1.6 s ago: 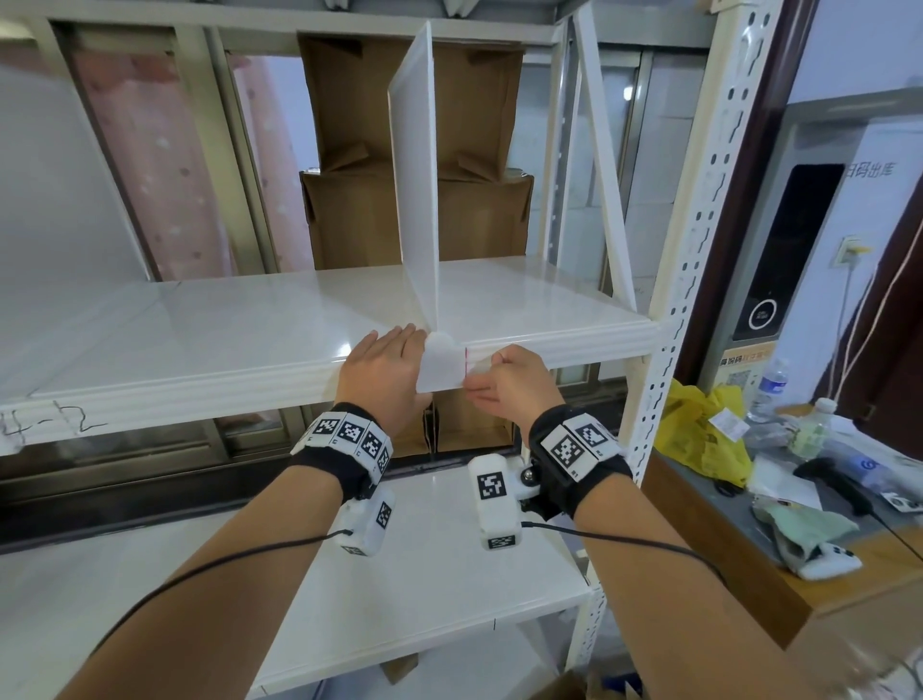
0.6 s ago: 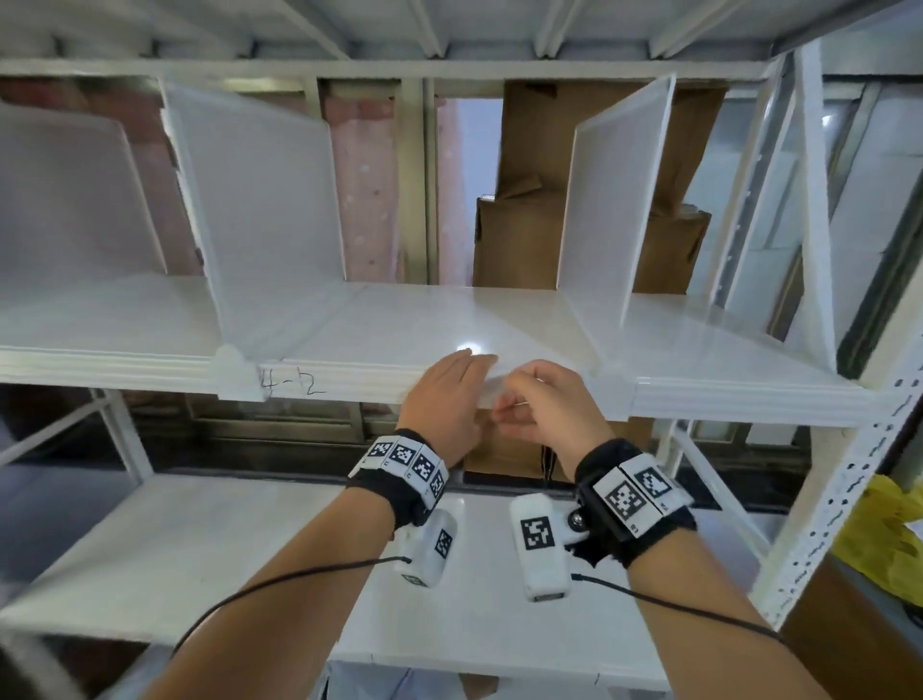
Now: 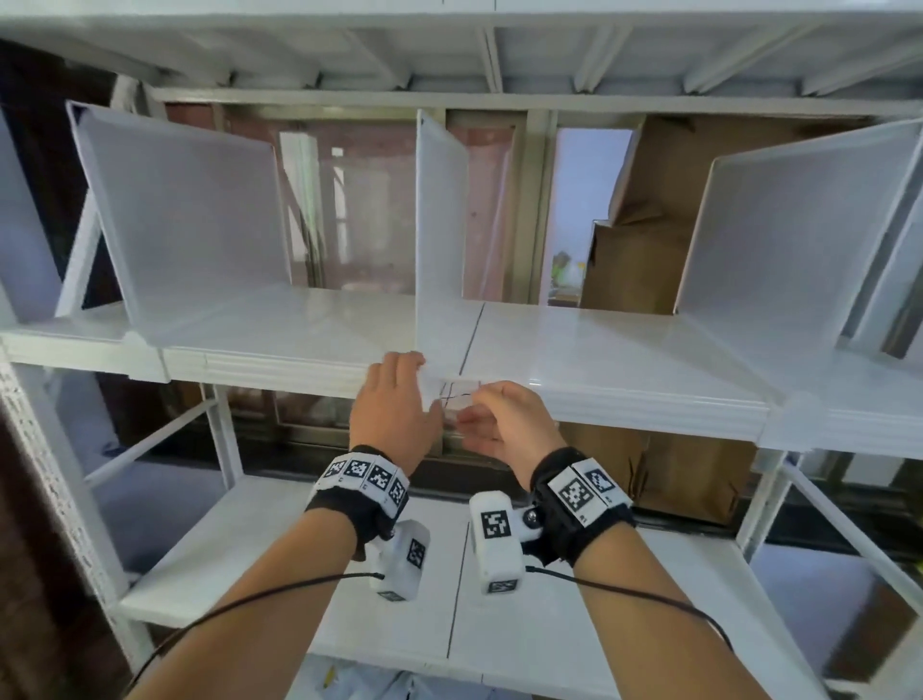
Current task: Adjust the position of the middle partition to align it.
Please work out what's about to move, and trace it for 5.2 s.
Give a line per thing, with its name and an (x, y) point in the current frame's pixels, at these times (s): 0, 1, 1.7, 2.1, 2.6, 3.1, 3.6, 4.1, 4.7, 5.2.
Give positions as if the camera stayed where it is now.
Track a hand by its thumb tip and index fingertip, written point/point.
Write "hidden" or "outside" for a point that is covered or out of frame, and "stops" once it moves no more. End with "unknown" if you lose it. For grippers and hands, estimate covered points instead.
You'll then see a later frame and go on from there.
translucent white shelf divider: (440, 242) (440, 246) (456, 242) stops
left hand: (441, 403)/(423, 361) (413, 410)/(407, 355) (434, 413)/(423, 352) (436, 414)/(426, 357) (433, 417)/(430, 367) (429, 421)/(427, 374) (441, 413)/(428, 362) stops
right hand: (474, 398)/(469, 401) (435, 407)/(425, 420) (450, 429)/(436, 428) (457, 427)/(443, 421) (445, 433)/(435, 423) (448, 422)/(439, 422) (451, 400)/(442, 408) (448, 372)/(440, 408) (445, 382)/(448, 405) (485, 367)/(458, 404)

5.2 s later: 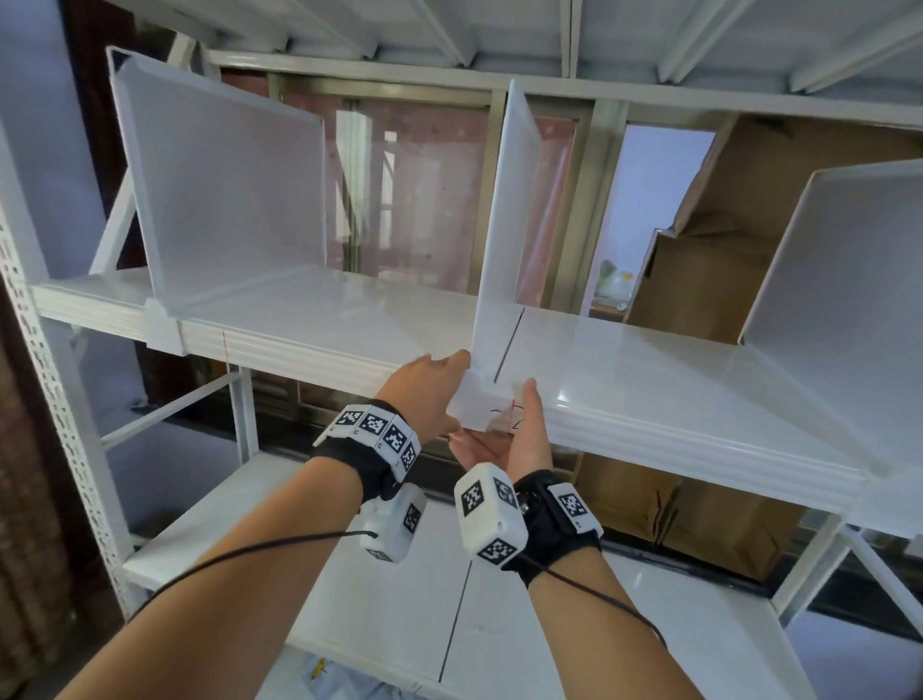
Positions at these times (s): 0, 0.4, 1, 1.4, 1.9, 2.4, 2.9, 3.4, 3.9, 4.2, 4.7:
translucent white shelf divider: (506, 231) (508, 229) (510, 229) (510, 228) (510, 220) (524, 226) (529, 230) (533, 227) (532, 228) (531, 227) (527, 236)
left hand: (457, 422)/(460, 370) (495, 373)/(456, 367) (488, 368)/(446, 379) (487, 367)/(448, 379) (484, 372)/(445, 386) (509, 372)/(458, 381) (514, 402)/(462, 379) (521, 403)/(473, 374) (522, 404)/(477, 370) (521, 403)/(477, 371) (467, 393)/(437, 380)
right hand: (518, 380)/(483, 415) (543, 389)/(525, 413) (534, 386)/(513, 411) (536, 389)/(519, 411) (534, 390)/(515, 414) (544, 387)/(522, 408) (538, 385)/(513, 410) (539, 387)/(514, 411) (542, 387)/(515, 408) (539, 384)/(517, 405) (531, 392)/(508, 414)

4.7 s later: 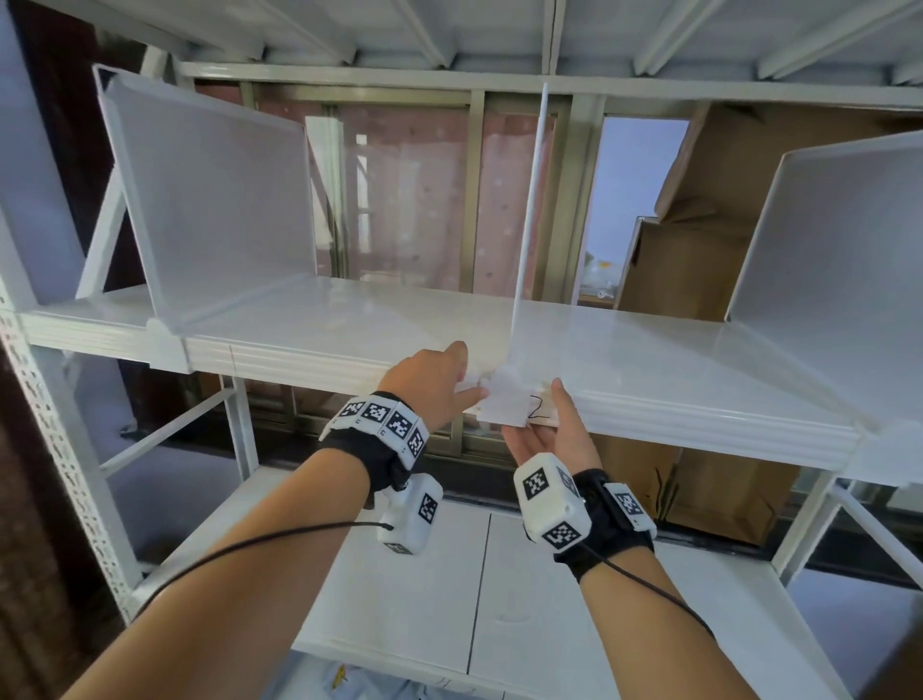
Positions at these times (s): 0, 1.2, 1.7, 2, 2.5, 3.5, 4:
translucent white shelf divider: (216, 199) (219, 192) (225, 200) (227, 195) (227, 196) (254, 195) (270, 196)
left hand: (484, 387)/(453, 377) (209, 327)/(185, 322) (191, 320)/(146, 314) (188, 307)/(153, 315) (182, 314)/(155, 324) (211, 320)/(189, 329) (226, 321)/(206, 329)
right hand: (547, 381)/(522, 405) (263, 324)/(260, 328) (242, 324)/(255, 336) (248, 320)/(252, 336) (247, 322)/(259, 340) (248, 319)/(250, 332) (247, 321)/(240, 340)

